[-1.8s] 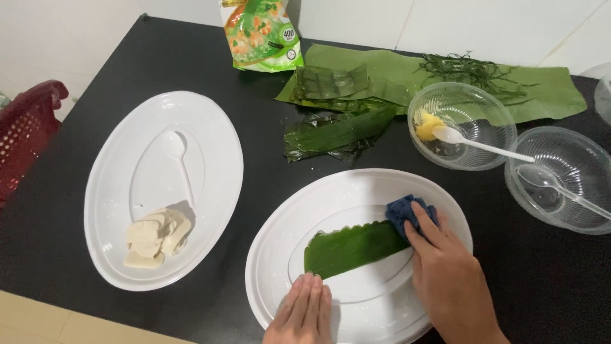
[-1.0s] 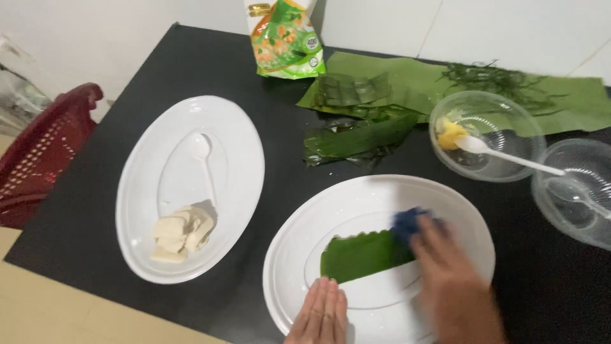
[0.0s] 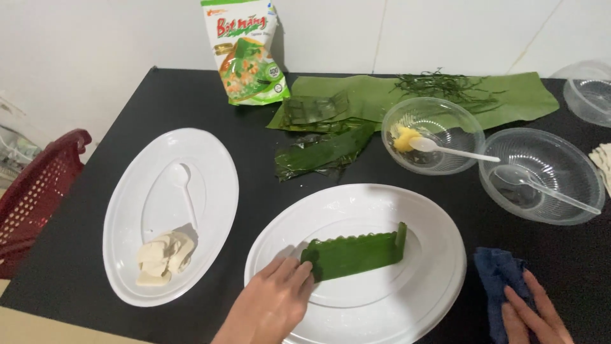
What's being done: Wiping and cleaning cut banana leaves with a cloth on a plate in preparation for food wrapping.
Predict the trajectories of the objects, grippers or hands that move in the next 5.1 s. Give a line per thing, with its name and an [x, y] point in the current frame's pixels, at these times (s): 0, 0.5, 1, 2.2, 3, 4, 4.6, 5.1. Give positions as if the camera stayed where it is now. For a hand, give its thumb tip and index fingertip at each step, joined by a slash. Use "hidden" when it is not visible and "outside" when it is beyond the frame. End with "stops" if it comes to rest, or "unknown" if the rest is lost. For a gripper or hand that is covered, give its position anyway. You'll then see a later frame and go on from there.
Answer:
blue cloth: [500, 282] [496, 286] [503, 290] [493, 293] [479, 321] [477, 293] [466, 280] [385, 270]
banana leaf strip with jagged edge: [355, 255] [370, 245] [371, 237] [356, 259] [342, 264] [345, 258] [338, 260] [333, 265]
left hand: [301, 281]/[304, 285] [335, 261]/[342, 256] [343, 216]/[353, 219] [306, 264]/[301, 267] [286, 270]/[285, 273] [304, 325]/[309, 296] [302, 328]/[301, 307] [292, 329]/[305, 308]
right hand: [507, 303]/[508, 288] [505, 323]/[495, 285] [505, 310]/[499, 285] [500, 303]/[488, 282] [351, 256]/[363, 258] [458, 317]/[484, 270] [474, 302]/[470, 271] [404, 284]/[384, 264]

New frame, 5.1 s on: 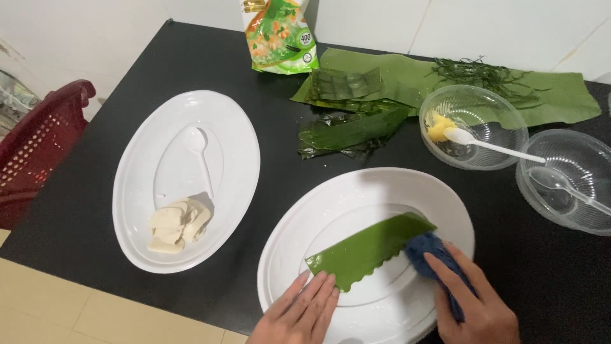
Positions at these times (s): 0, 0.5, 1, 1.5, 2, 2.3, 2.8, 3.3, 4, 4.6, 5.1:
blue cloth: [432, 260] [303, 263] [421, 205] [396, 222] [568, 274] [550, 302] [554, 302] [547, 301] [504, 293] [505, 294] [540, 296]
banana leaf strip with jagged edge: [368, 249] [379, 242] [365, 251] [368, 252] [381, 254] [387, 249] [355, 262] [371, 150] [377, 82] [366, 85] [366, 85]
left hand: [325, 310]/[338, 290] [318, 310]/[317, 317] [331, 294]/[338, 284] [336, 295]/[340, 286] [365, 313]/[343, 284] [362, 282]/[346, 229] [332, 260]/[327, 282] [322, 171]/[324, 165] [333, 87]/[347, 82] [357, 129]/[339, 110] [336, 132]/[324, 131]
right hand: [445, 277]/[428, 254] [312, 293]/[298, 271] [424, 239]/[413, 214] [419, 263]/[396, 228] [568, 296]/[566, 270] [556, 312]/[553, 291] [561, 310]/[555, 292] [552, 310]/[546, 291] [515, 320]/[509, 295] [516, 320]/[508, 296] [545, 309]/[536, 291]

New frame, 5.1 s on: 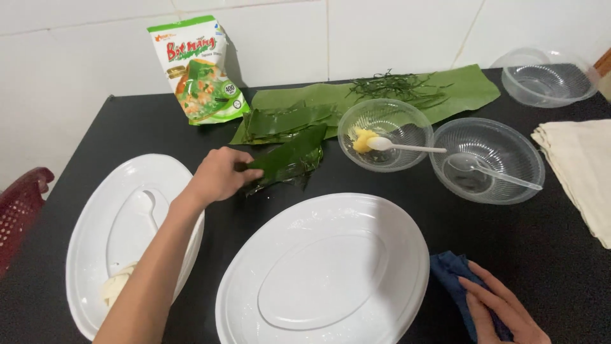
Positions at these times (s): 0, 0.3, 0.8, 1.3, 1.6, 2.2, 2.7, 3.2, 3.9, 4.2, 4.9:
blue cloth: [456, 282] [459, 288] [458, 290] [459, 291] [459, 292] [457, 293] [458, 295] [447, 282] [334, 292] [333, 292] [304, 277]
long narrow banana leaf strip: [284, 157] [284, 170] [325, 258] [346, 257] [333, 276] [341, 269] [340, 271] [320, 247] [322, 256] [322, 252] [323, 260]
large white oval plate: [322, 280] [322, 280] [322, 280] [322, 280] [322, 280] [322, 280] [322, 280] [313, 279] [295, 291] stops
left hand: [261, 172]/[252, 173] [273, 194]/[274, 219] [294, 275]/[273, 308] [312, 308]/[316, 312] [352, 325]/[362, 279] [433, 281]/[418, 252] [298, 331]/[300, 331] outside/[280, 321] [303, 337]/[284, 309] [306, 343]/[275, 302] [288, 343]/[269, 303]
right hand: [468, 292]/[457, 277] [468, 295]/[458, 281] [466, 297]/[457, 283] [468, 297]/[459, 283] [470, 298]/[459, 284] [468, 301]/[457, 287] [466, 301]/[458, 286] [462, 299]/[457, 296] [348, 314]/[332, 301] [347, 316]/[333, 302] [322, 299]/[303, 286]

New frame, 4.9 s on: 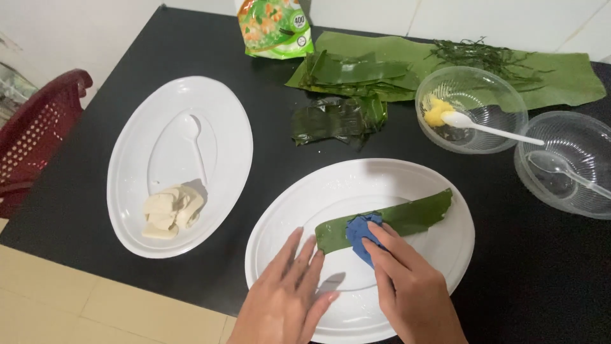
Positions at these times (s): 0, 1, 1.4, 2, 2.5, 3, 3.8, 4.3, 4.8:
blue cloth: [365, 234] [342, 220] [330, 222] [347, 210] [330, 230] [340, 235] [351, 248] [345, 247] [366, 261]
long narrow banana leaf strip: [386, 222] [381, 212] [380, 213] [379, 214] [382, 212] [380, 211] [393, 231] [388, 220] [388, 221]
left hand: [339, 294]/[321, 251] [343, 298]/[320, 247] [341, 300]/[319, 248] [342, 299]/[320, 248] [341, 298]/[318, 246] [339, 305]/[316, 247] [342, 290]/[318, 225] stops
right hand: [381, 261]/[363, 243] [357, 248]/[332, 220] [337, 239]/[319, 221] [355, 235]/[332, 215] [348, 252]/[322, 233] [355, 258]/[327, 235] [370, 274]/[339, 255] [361, 270]/[335, 254] [387, 283]/[352, 263]

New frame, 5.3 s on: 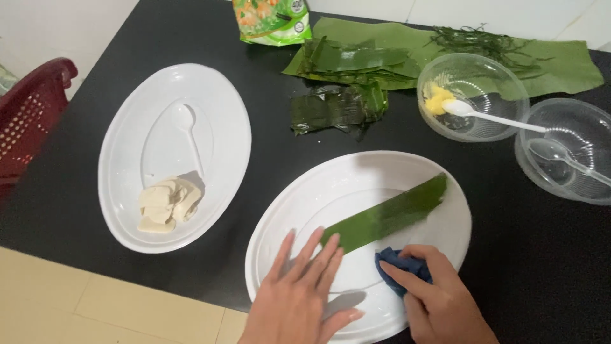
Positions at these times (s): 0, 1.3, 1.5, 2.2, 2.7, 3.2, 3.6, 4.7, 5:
blue cloth: [401, 269] [346, 238] [335, 227] [434, 191] [371, 243] [423, 209] [466, 188] [543, 292] [544, 285]
long narrow banana leaf strip: [385, 217] [363, 219] [360, 219] [362, 230] [361, 232] [360, 226] [362, 225] [371, 229] [371, 222]
left hand: [362, 315]/[343, 248] [311, 287]/[316, 262] [315, 283]/[316, 262] [309, 291]/[313, 264] [315, 295]/[315, 264] [311, 281]/[313, 261] [310, 286]/[312, 260] [331, 264]/[313, 232] [329, 256]/[315, 246]
right hand: [414, 285]/[386, 267] [354, 260]/[337, 226] [340, 257]/[327, 229] [423, 218]/[420, 189] [370, 273]/[361, 235] [410, 216]/[412, 212] [441, 195]/[441, 196] [554, 272]/[544, 273] [550, 270]/[546, 257]

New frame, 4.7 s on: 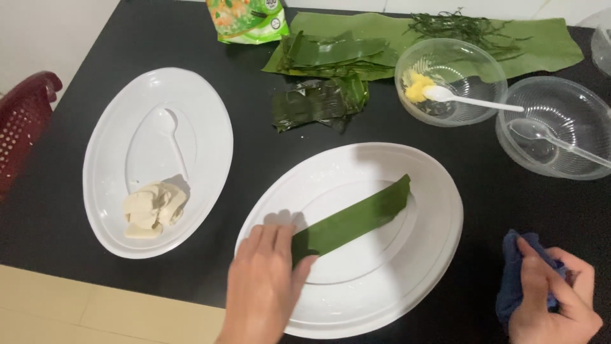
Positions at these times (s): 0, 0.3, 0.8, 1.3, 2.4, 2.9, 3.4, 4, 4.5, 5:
blue cloth: [523, 272] [523, 265] [522, 268] [515, 267] [512, 269] [511, 269] [509, 267] [505, 260] [294, 259] [290, 246]
long narrow banana leaf strip: [351, 222] [352, 215] [394, 249] [362, 219] [369, 223] [375, 226] [363, 225] [344, 231] [340, 226] [347, 223]
left hand: [314, 258]/[293, 228] [312, 251]/[297, 242] [340, 249]/[342, 246] [320, 256]/[321, 245] [328, 259]/[333, 253] [321, 273]/[349, 250] [340, 294]/[335, 262] [323, 305]/[322, 278] [300, 308]/[302, 286] [303, 295]/[300, 281]
right hand: [532, 252]/[524, 253] [528, 250]/[524, 237] [524, 253]/[521, 240] [518, 253]/[514, 241] [513, 256]/[509, 244] [512, 257]/[509, 244] [510, 254]/[507, 242] [487, 253]/[506, 235] [304, 282]/[284, 255] [302, 262]/[278, 261]

